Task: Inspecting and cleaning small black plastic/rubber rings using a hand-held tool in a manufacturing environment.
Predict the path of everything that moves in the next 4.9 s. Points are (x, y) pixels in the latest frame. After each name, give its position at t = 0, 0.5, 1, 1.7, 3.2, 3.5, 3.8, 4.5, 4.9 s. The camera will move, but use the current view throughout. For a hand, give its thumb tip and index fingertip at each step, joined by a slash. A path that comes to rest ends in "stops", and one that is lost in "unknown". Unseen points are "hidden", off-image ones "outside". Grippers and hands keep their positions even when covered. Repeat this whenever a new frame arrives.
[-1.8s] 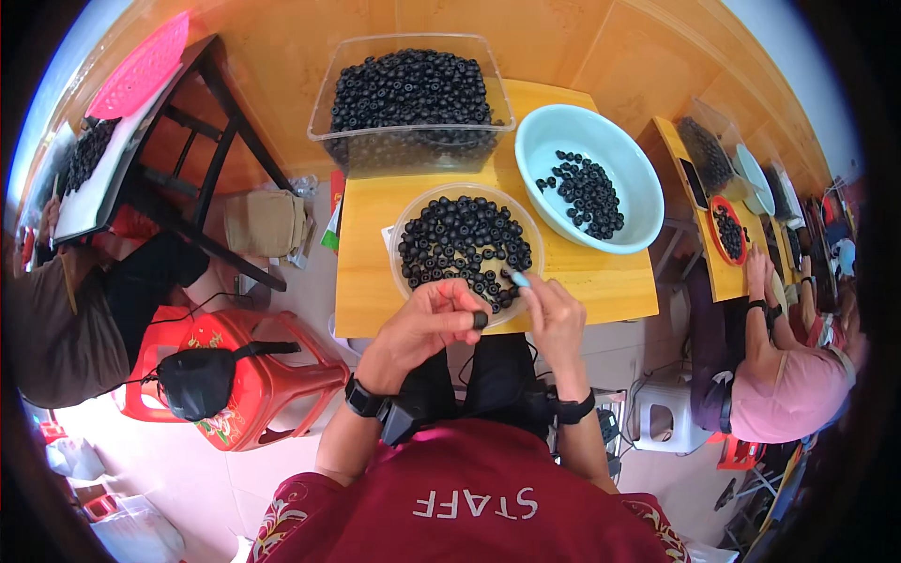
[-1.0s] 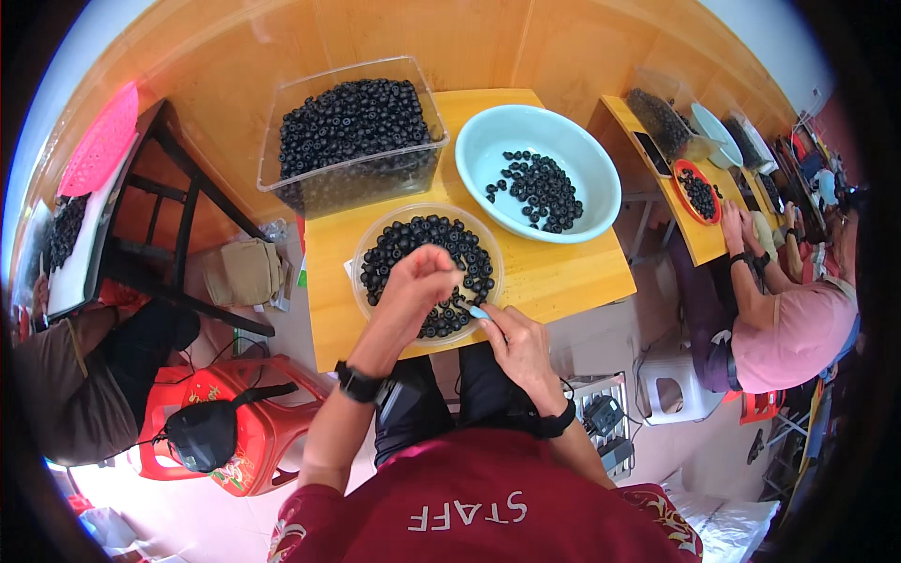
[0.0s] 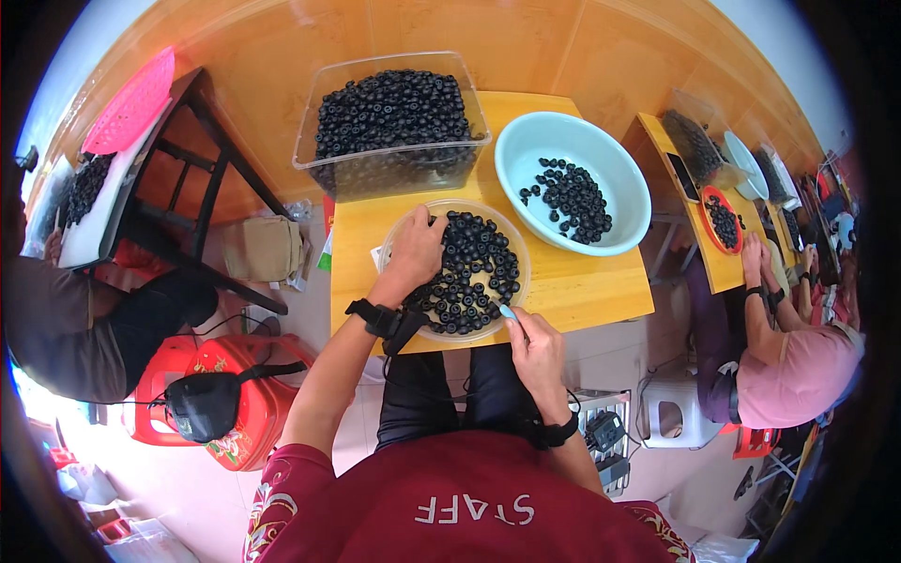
light blue craft knife: (505, 311) (497, 310) (501, 311) (474, 326) (509, 308) (538, 294) (552, 288) (540, 282) (543, 276)
small black ring: hidden hidden (455, 300) (458, 309) (462, 324) (441, 315) (453, 263) (481, 138) (481, 138)
left hand: (437, 245)/(443, 224) (446, 301)/(450, 289) (458, 305)/(459, 292) (444, 311)/(449, 296) (447, 327)/(453, 311) (451, 321)/(440, 305) (450, 304)/(443, 296) (528, 205)/(521, 187) (422, 294)/(394, 251)
right hand: (510, 322)/(511, 312) (502, 319)/(503, 309) (505, 321)/(506, 310) (478, 336)/(479, 319) (515, 317)/(513, 305) (542, 305)/(541, 293) (555, 294)/(543, 290) (545, 290)/(531, 289) (547, 284)/(532, 285)

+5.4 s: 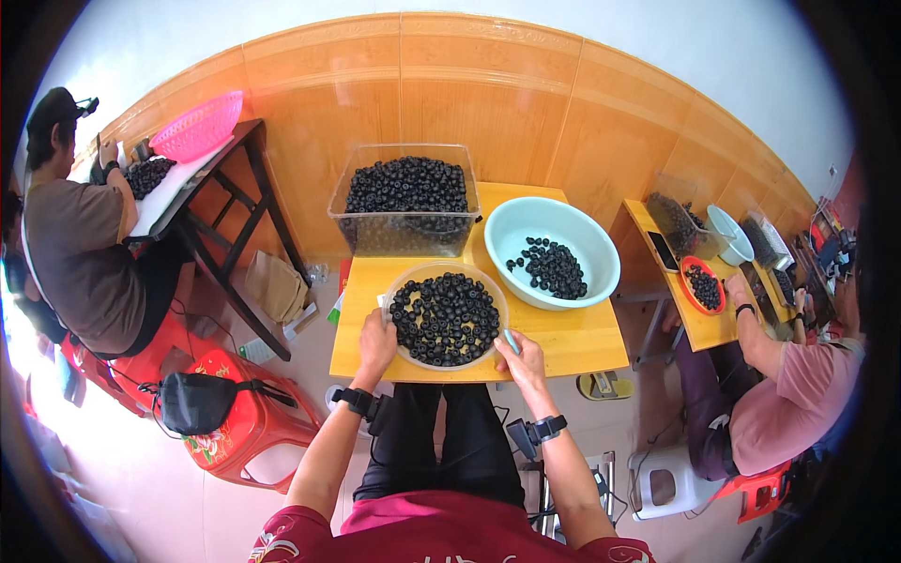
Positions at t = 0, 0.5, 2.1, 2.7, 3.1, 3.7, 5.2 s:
light blue craft knife: (511, 341) (508, 339) (532, 337) (535, 341) (537, 345) (534, 348) (519, 348)
left hand: (391, 324)/(382, 311) (382, 327)/(379, 305) (372, 309)/(375, 306) (374, 315)/(377, 312) (365, 316)/(364, 308) (431, 307)/(438, 288) (445, 345)/(437, 335)
right hand: (497, 339)/(502, 334) (498, 346)/(493, 338) (513, 338)/(509, 339) (514, 344)/(510, 341) (515, 350)/(512, 345) (511, 351)/(509, 345) (496, 354)/(505, 339)

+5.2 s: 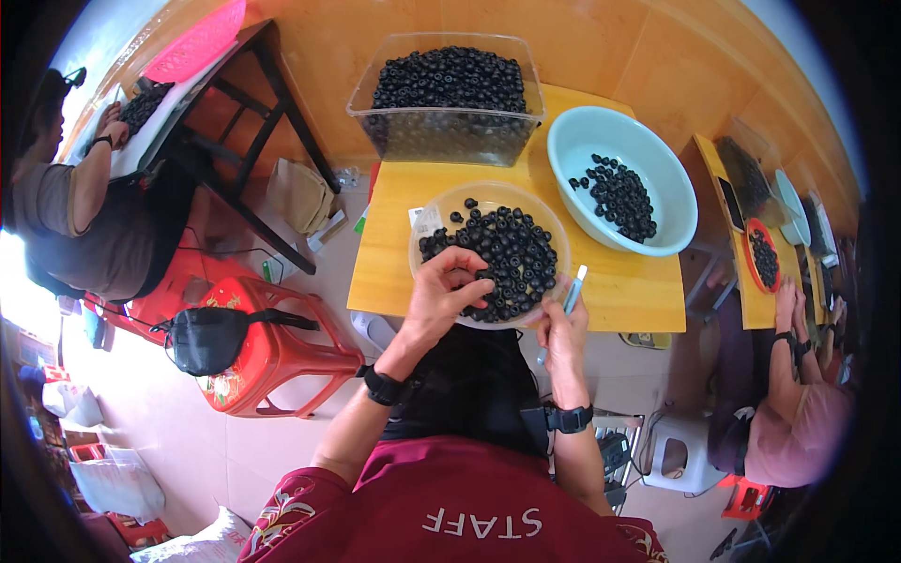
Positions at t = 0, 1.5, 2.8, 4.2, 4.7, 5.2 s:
light blue craft knife: (574, 291) (525, 323) (517, 311) (577, 291) (582, 291) (585, 291)
left hand: (490, 284)/(481, 268) (474, 317)/(483, 300) (486, 306)/(489, 298) (582, 185)/(579, 168) (448, 284)/(453, 273) (465, 294)/(467, 281)
right hand: (548, 296)/(558, 275) (527, 338)/(534, 314) (524, 325)/(525, 301) (578, 301)/(573, 289) (581, 302)/(576, 291) (585, 300)/(578, 289)

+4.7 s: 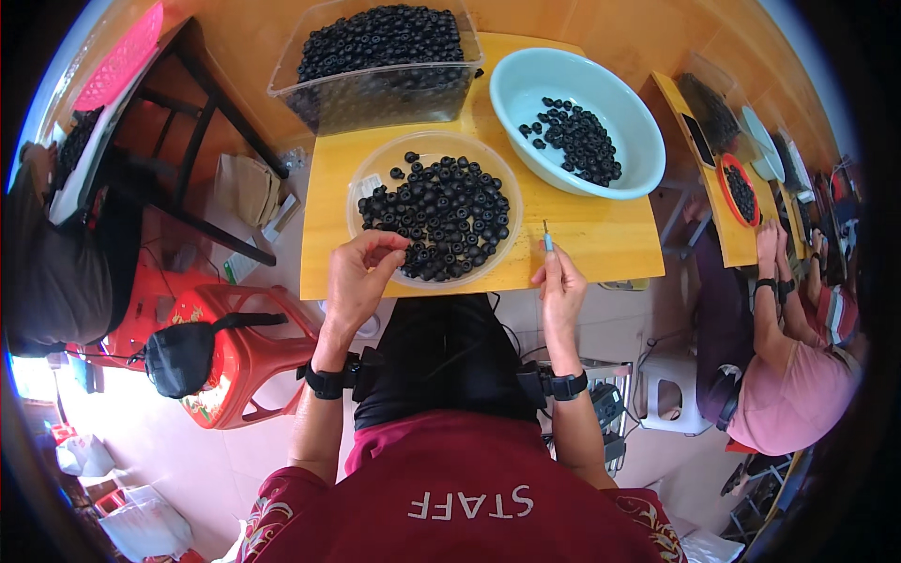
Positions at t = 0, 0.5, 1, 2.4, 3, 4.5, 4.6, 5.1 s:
light blue craft knife: (548, 243) (551, 243) (551, 243) (472, 307) (477, 291) (490, 289) (486, 282) (480, 268)
small black ring: hidden hidden (443, 275) hidden (447, 298) hidden hidden hidden
left hand: (399, 256)/(403, 244) (420, 264)/(420, 250) (432, 275)/(440, 258) unknown
right hand: (548, 255)/(541, 243) (552, 253)/(543, 242) (552, 255)/(546, 242) (481, 320)/(479, 293) (489, 298)/(486, 271) (496, 299)/(497, 276) (492, 289)/(495, 261) (486, 277)/(485, 260)

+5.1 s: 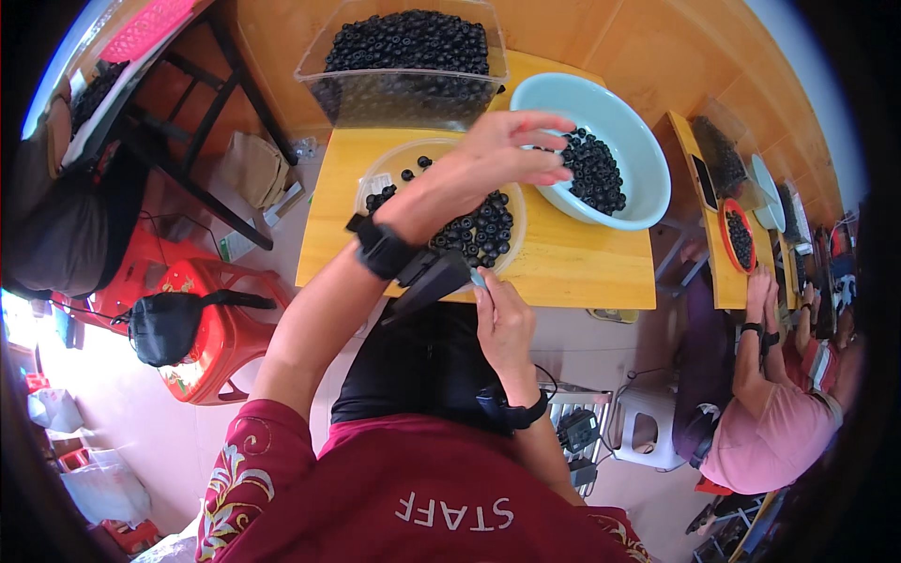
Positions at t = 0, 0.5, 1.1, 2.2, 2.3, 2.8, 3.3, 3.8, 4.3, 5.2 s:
light blue craft knife: (477, 279) (478, 277) (480, 277) (497, 303) (483, 315) (460, 321) (470, 320) (500, 298) (492, 301) (501, 308)
left hand: (556, 163)/(558, 139) (447, 214)/(452, 199) (438, 229)/(446, 213) (424, 303)/(436, 287) (425, 302)/(437, 286) (429, 306)/(439, 292) (431, 308)/(441, 298) (416, 316)/(427, 300) (423, 323)/(423, 290) (540, 169)/(546, 146)
right hand: (482, 288)/(483, 271) (482, 288)/(484, 273) (484, 288)/(485, 273) (504, 313)/(504, 287) (486, 328)/(485, 302) (466, 332)/(464, 303) (486, 325)/(479, 298) (504, 312)/(503, 286) (498, 312)/(496, 290) (506, 320)/(507, 300)

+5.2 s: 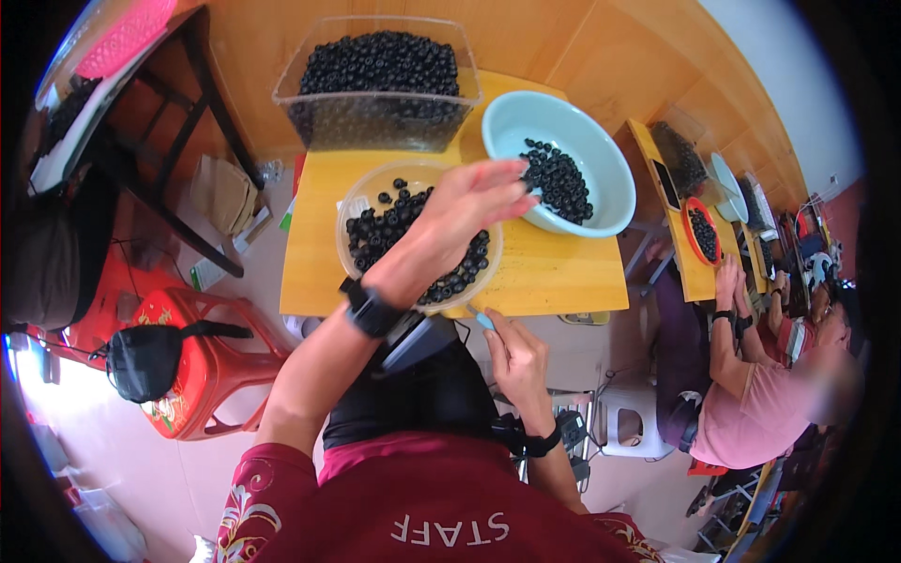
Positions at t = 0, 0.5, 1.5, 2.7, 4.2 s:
light blue craft knife: (484, 321) (484, 331) (486, 321) (454, 334) (521, 270)
small black ring: hidden hidden (429, 287) (431, 321) (429, 263)
left hand: (519, 187)/(522, 165) (413, 255)/(418, 246) (422, 292)/(422, 273) (419, 320)/(426, 306) (421, 260)/(434, 244)
right hand: (491, 331)/(489, 313) (490, 342)/(490, 324) (489, 333)/(490, 311) (459, 344)/(458, 316) (525, 281)/(529, 269)

